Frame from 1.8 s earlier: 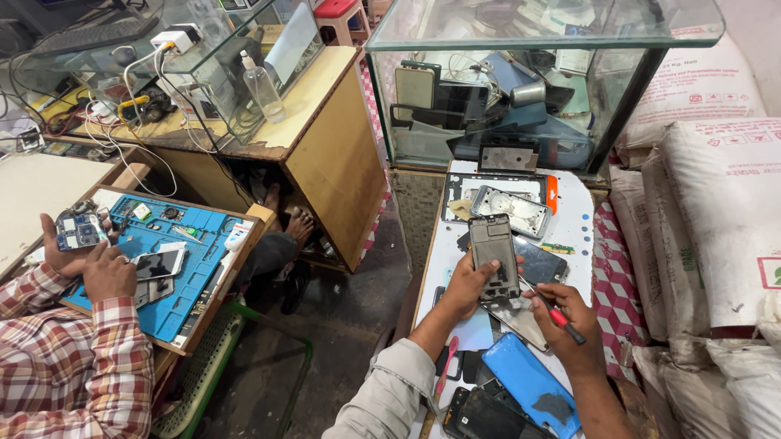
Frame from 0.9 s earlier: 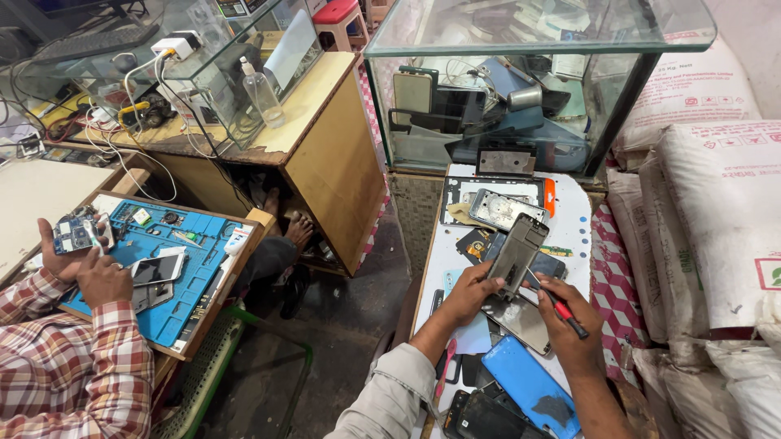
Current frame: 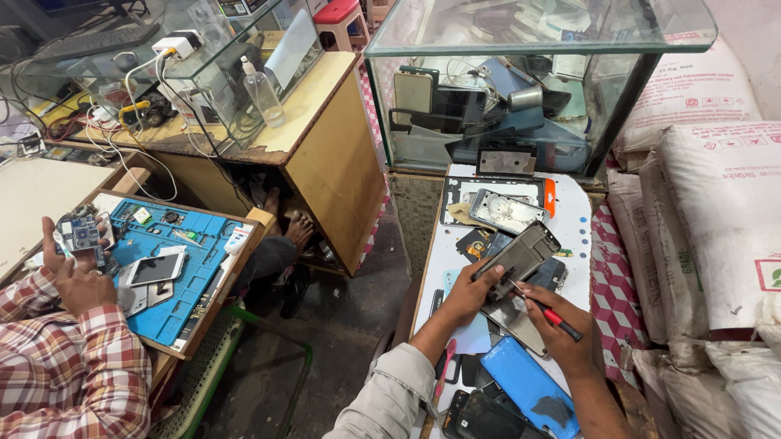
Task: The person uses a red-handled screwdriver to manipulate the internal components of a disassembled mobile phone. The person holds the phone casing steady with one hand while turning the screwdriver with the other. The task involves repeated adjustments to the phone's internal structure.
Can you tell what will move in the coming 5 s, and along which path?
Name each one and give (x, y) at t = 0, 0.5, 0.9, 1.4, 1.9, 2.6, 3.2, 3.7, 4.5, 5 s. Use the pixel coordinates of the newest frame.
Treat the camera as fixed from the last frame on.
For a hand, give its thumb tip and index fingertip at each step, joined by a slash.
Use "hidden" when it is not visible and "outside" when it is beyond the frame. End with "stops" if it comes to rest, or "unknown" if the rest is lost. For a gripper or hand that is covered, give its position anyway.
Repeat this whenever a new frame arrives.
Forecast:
left hand: (499, 265)/(512, 265) (502, 266)/(514, 268) (502, 265)/(513, 267) (502, 266)/(512, 271) (500, 266)/(510, 271) (500, 265)/(507, 271) (498, 272)/(503, 268) (506, 272)/(515, 271) (512, 273)/(518, 278) (513, 273)/(519, 274)
right hand: (526, 303)/(526, 289) (528, 305)/(526, 292) (527, 301)/(526, 285) (526, 300)/(526, 285) (526, 300)/(525, 285) (528, 295)/(527, 280) (527, 306)/(526, 290) (542, 301)/(541, 288) stops

